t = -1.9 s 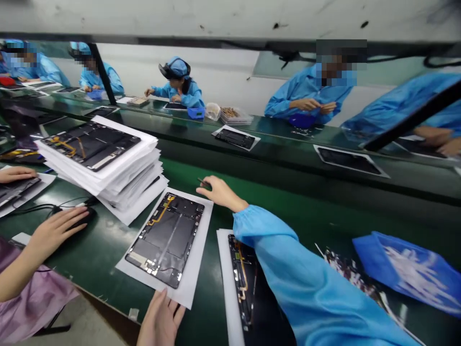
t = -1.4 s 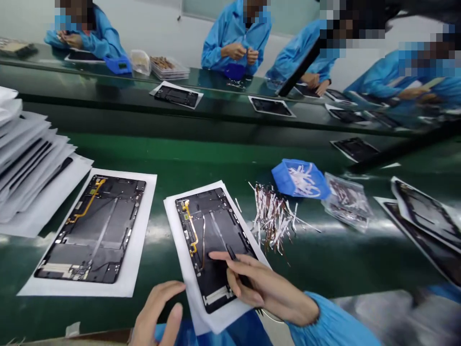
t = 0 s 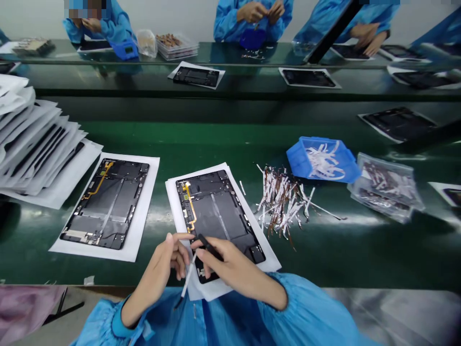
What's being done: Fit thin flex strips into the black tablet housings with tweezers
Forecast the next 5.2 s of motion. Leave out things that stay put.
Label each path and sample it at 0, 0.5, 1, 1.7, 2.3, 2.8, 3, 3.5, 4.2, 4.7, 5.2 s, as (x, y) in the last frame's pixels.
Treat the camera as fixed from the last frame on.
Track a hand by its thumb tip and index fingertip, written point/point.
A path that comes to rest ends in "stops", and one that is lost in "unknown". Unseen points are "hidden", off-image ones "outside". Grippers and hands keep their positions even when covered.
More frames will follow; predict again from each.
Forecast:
black tweezers: (210, 249) (205, 253) (205, 248) (208, 250) (229, 276) (224, 261) (222, 259) (223, 273) (365, 148) (211, 256) (220, 227)
thin copper flex strip: (188, 277) (196, 279) (195, 283) (194, 261) (200, 261) (200, 256) (200, 250) (198, 248) (191, 251) (195, 240) (199, 231)
left hand: (173, 233)/(192, 237) (196, 279)/(191, 273) (197, 280)/(193, 285) (190, 270)/(185, 276) (194, 258)/(196, 264) (196, 255)/(203, 263) (193, 259)/(203, 260) (185, 258)/(198, 251) (185, 255)/(187, 229) (187, 256)/(180, 211) (188, 281)/(186, 223)
right hand: (194, 248)/(191, 254) (197, 259)/(197, 248) (198, 250)/(198, 247) (198, 248)/(200, 242) (204, 267)/(205, 270) (204, 253)/(202, 257) (203, 251)/(201, 254) (207, 260)/(198, 262) (363, 139)/(348, 150) (204, 246)/(191, 241) (204, 225)/(201, 227)

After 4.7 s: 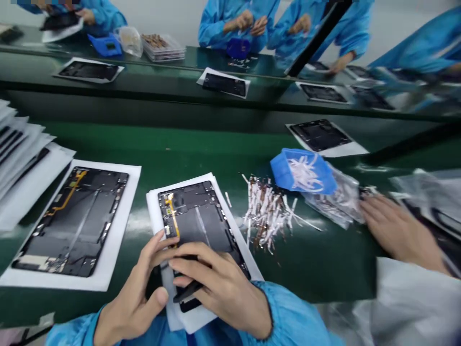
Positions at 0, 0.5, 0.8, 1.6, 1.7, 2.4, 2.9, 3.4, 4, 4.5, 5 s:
black tweezers: (189, 291) (201, 254) (203, 226) (201, 219) (201, 218) (196, 218) (196, 218) (195, 217) (208, 206) (204, 214) (187, 303)
thin copper flex strip: (174, 268) (180, 257) (183, 252) (184, 247) (184, 247) (184, 244) (185, 243) (184, 242) (186, 233) (184, 239) (184, 232)
left hand: (162, 291)/(158, 233) (163, 322)/(165, 247) (163, 319)/(176, 266) (165, 331)/(180, 264) (163, 333)/(180, 264) (169, 290)/(184, 262) (167, 275)/(183, 261) (168, 277)/(183, 261) (180, 247)/(187, 224) (175, 231)/(184, 215) (176, 231)/(176, 209)
right hand: (182, 278)/(167, 273) (183, 251)/(179, 255) (183, 230)/(187, 231) (185, 222)/(187, 223) (185, 221)/(187, 222) (187, 217)/(187, 217) (188, 216)/(187, 217) (187, 216)/(187, 216) (199, 202)/(200, 209) (196, 214)/(191, 215) (183, 295)/(180, 260)

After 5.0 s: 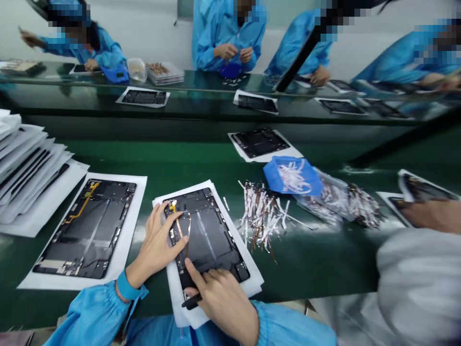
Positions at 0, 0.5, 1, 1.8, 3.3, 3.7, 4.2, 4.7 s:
black tweezers: (193, 301) hidden hidden hidden (229, 262) (216, 262) (298, 196) (338, 174)
thin dark grey flex strip: hidden hidden hidden hidden (224, 266) (213, 269) hidden hidden
left hand: (181, 234)/(181, 214) (181, 230)/(177, 210) (184, 237)/(183, 223) (197, 260)/(201, 248) unknown
right hand: (189, 294)/(186, 261) (197, 205)/(198, 195) (202, 209)/(198, 200) (196, 214)/(194, 211) (236, 278)/(226, 276) (212, 276)/(215, 280) (279, 189)/(272, 196) (311, 172)/(302, 177)

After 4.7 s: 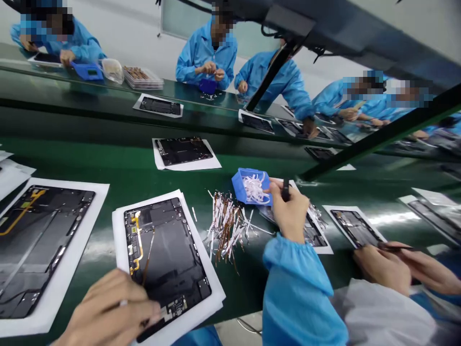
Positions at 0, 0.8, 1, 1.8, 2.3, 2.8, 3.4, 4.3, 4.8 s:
black tweezers: (285, 189) (189, 267) (189, 268) (188, 268) (183, 286) (179, 294) (179, 294) (192, 318) (180, 319)
right hand: (265, 186)/(259, 190) (187, 253)/(177, 250) (189, 255)/(177, 251) (188, 254)/(177, 251) (188, 261)/(173, 253) (186, 269)/(170, 260) (188, 269)/(171, 261) (183, 287)/(173, 273) (175, 290)/(168, 275)

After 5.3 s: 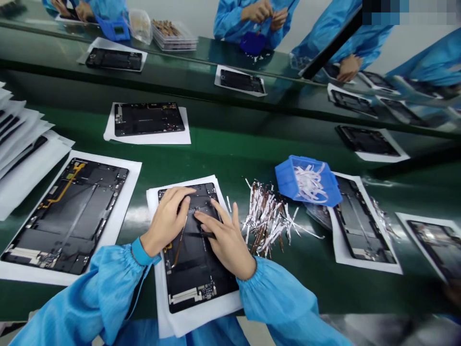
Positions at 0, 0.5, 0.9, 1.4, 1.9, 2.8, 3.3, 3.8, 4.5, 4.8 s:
black tablet housing on white sheet: (197, 246) (199, 245) (200, 248) (204, 248) (209, 273) (175, 115) stops
black tablet housing on white sheet: (148, 118) (148, 118) (148, 118) (148, 118) (148, 118) hidden hidden (95, 84) (175, 239) (203, 259)
black tweezers: (233, 283) (247, 261) (240, 275) (251, 244) (274, 254) (293, 212) (274, 211) (258, 210) (233, 229) (248, 233)
thin dark grey flex strip: (203, 240) (212, 250) (212, 250) (212, 250) (212, 250) hidden hidden hidden hidden hidden
left hand: (187, 197)/(196, 192) (176, 184)/(173, 184) (181, 184)/(176, 189) (177, 180)/(171, 180) (174, 189)/(161, 181) unknown
right hand: (211, 227)/(193, 214) (247, 252)/(233, 235) (246, 266)/(230, 247) (246, 240)/(241, 241) (253, 240)/(253, 243) (287, 195)/(265, 199) unknown

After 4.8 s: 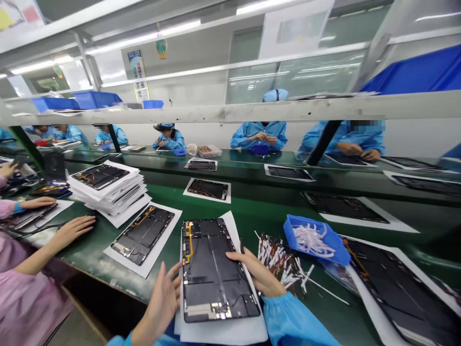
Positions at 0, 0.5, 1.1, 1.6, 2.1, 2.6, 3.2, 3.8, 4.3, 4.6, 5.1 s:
black tweezers: (242, 249) (240, 249) (272, 253) (276, 250) (295, 250) (231, 287) (208, 271) (223, 276) (226, 278) (225, 278) (221, 271)
thin copper flex strip: hidden hidden hidden hidden hidden hidden (194, 281) (211, 264) (212, 266) (211, 264) (209, 258)
left hand: (171, 261)/(187, 263) (182, 241)/(181, 235) (190, 242)/(186, 238) (189, 241)/(185, 239) (200, 246)/(198, 247) (222, 269)/(231, 269) (197, 282)/(198, 292) (200, 282)/(201, 280) (201, 285)/(206, 277) (197, 282)/(206, 277) (183, 273)/(187, 274)
right hand: (225, 254)/(224, 247) (227, 251)/(228, 237) (270, 253)/(270, 258) (271, 252)/(272, 262) (275, 243)/(282, 255) (225, 294)/(223, 295) (207, 272)/(206, 273) (223, 271)/(219, 275) (215, 279)/(219, 278) (214, 279)/(217, 277) (208, 270)/(213, 271)

